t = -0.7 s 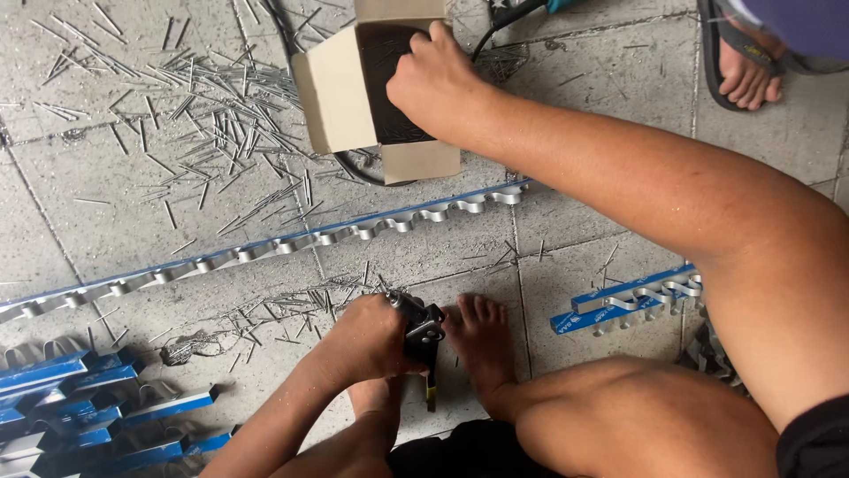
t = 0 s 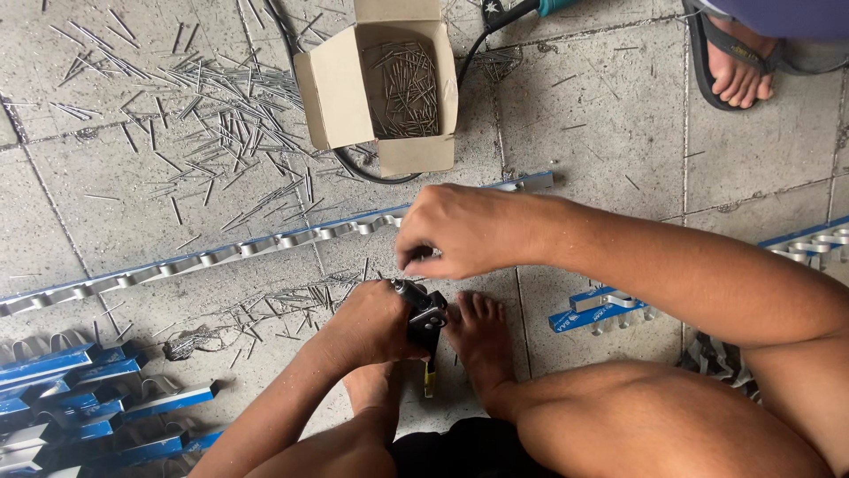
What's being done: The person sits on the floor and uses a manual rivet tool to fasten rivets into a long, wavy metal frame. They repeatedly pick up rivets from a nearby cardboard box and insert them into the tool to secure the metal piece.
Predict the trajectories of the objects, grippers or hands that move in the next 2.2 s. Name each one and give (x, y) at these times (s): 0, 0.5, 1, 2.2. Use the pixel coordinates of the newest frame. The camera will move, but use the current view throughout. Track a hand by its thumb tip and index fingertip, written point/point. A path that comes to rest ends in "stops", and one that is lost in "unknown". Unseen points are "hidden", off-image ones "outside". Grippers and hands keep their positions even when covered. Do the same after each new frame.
black rivet tool with yellow handles: (424, 332) (422, 328) (409, 311) (411, 241)
small silver rivet: (428, 254) (393, 279) (378, 263) (325, 204)
left hand: (424, 353)/(399, 321) (426, 356)/(398, 319) (409, 327)/(391, 305) (432, 233)/(411, 234)
right hand: (404, 268)/(403, 270) (386, 266)/(388, 264) (360, 254)/(365, 254) (421, 343)/(421, 324)

